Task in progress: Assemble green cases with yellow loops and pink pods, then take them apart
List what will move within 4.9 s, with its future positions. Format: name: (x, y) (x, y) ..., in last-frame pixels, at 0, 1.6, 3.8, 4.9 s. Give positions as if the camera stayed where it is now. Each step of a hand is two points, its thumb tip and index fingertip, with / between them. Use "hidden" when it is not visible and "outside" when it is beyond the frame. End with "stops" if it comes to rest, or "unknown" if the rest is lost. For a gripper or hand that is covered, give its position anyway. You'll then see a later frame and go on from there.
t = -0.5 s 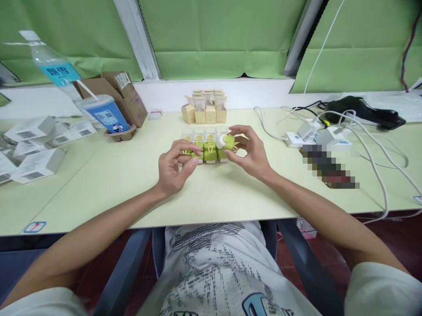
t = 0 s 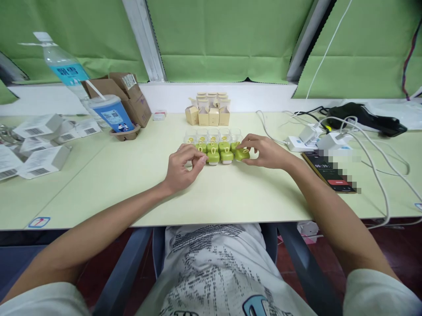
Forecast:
left hand: (206, 157)/(206, 164) (180, 127)/(184, 128) (183, 133)/(181, 129) (177, 146)/(180, 150)

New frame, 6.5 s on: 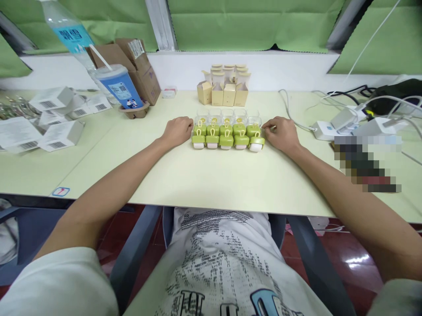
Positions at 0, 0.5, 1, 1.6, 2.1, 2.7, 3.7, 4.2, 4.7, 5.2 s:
green case with yellow loop: (199, 131) (199, 131) (199, 131) (199, 131) (199, 131) (198, 120) (201, 109) (201, 110) (203, 112) (202, 114)
left hand: (189, 127)/(192, 131) (189, 127)/(192, 131) (189, 127)/(191, 131) (188, 127)/(191, 131) (188, 118)/(191, 121) (194, 109)/(193, 112) (201, 101)/(201, 103) (200, 102)/(201, 104) (203, 105)/(203, 106) (212, 108)/(203, 109)
right hand: (265, 130)/(261, 130) (265, 129)/(260, 129) (266, 129)/(261, 129) (267, 129)/(261, 128) (267, 129)/(261, 129) (266, 130)/(259, 130) (266, 129)/(259, 130) (266, 129)/(259, 130) (265, 130)/(259, 130) (260, 114)/(256, 110)

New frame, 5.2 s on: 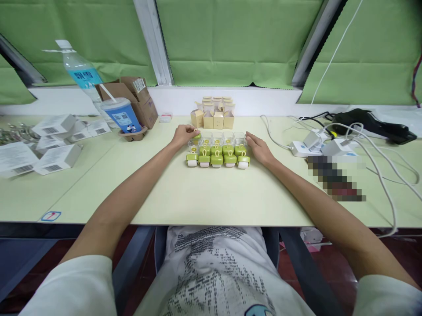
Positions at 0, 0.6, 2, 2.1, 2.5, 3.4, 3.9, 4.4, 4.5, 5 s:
green case with yellow loop: (192, 159) (192, 159) (194, 143) stops
left hand: (205, 132)/(197, 132) (195, 139)/(194, 136) (191, 141)/(191, 138) (194, 144)/(192, 139) (194, 145)/(192, 139) (196, 142)/(199, 128) (196, 144)/(198, 128) (195, 143)/(197, 124) (194, 143)/(195, 121) (189, 149)/(191, 131)
right hand: (245, 137)/(243, 133) (249, 137)/(245, 134) (247, 141)/(243, 142) (247, 141)/(244, 140) (245, 140)/(244, 137) (244, 141)/(243, 138) (246, 142)/(243, 139) (246, 143)/(245, 137) stops

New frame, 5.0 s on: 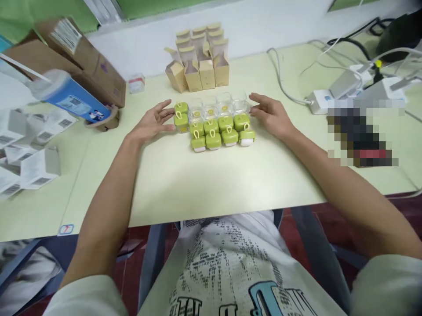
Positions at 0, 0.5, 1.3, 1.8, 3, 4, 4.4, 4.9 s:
green case with yellow loop: (197, 129) (197, 129) (197, 129) (197, 129) (197, 129) (183, 90) (192, 95) (192, 97)
green case with yellow loop: (212, 126) (212, 126) (212, 126) (212, 126) (212, 126) (201, 80) (207, 87) (207, 96)
left hand: (177, 130)/(174, 101) (180, 131)/(179, 111) (181, 133)/(183, 125) (167, 115)/(168, 128) (188, 110)/(187, 114) (183, 83)/(183, 88) (192, 89)/(194, 92) (192, 93)/(195, 96)
right hand: (247, 111)/(248, 94) (249, 112)/(249, 96) (255, 111)/(259, 110) (257, 101)/(259, 110) (253, 90)/(246, 95) (202, 77)/(209, 78) (210, 82)/(208, 85) (207, 92)/(206, 97)

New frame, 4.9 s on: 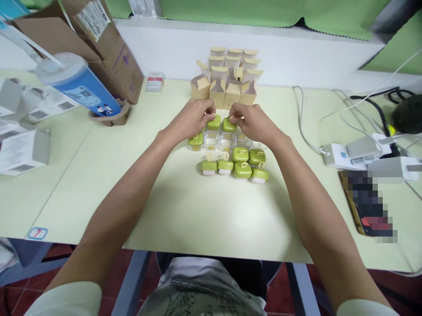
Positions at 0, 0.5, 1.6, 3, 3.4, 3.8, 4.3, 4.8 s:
green case with yellow loop: (209, 168) (209, 168) (209, 168) (209, 168) (209, 168) (209, 167) (211, 150) (213, 135)
green case with yellow loop: (225, 167) (225, 167) (225, 167) (225, 167) (225, 167) (225, 169) (236, 138) (230, 139)
left hand: (214, 116)/(216, 118) (217, 123)/(217, 121) (215, 125)/(217, 124) (214, 124)/(216, 115) (209, 152)/(209, 148) (204, 157)/(207, 155) (207, 144)/(204, 146) (209, 124)/(212, 129)
right hand: (229, 119)/(226, 122) (226, 123)/(224, 123) (225, 125)/(223, 123) (249, 127)/(240, 124) unknown

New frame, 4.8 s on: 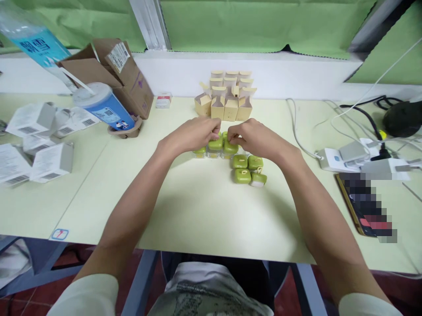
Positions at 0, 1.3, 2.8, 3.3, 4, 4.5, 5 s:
right hand: (237, 140)/(229, 146) (235, 141)/(230, 148) (234, 144)/(224, 145) (231, 147)/(227, 141) (227, 156)/(222, 131) (227, 156)/(221, 134) (237, 151)/(231, 139)

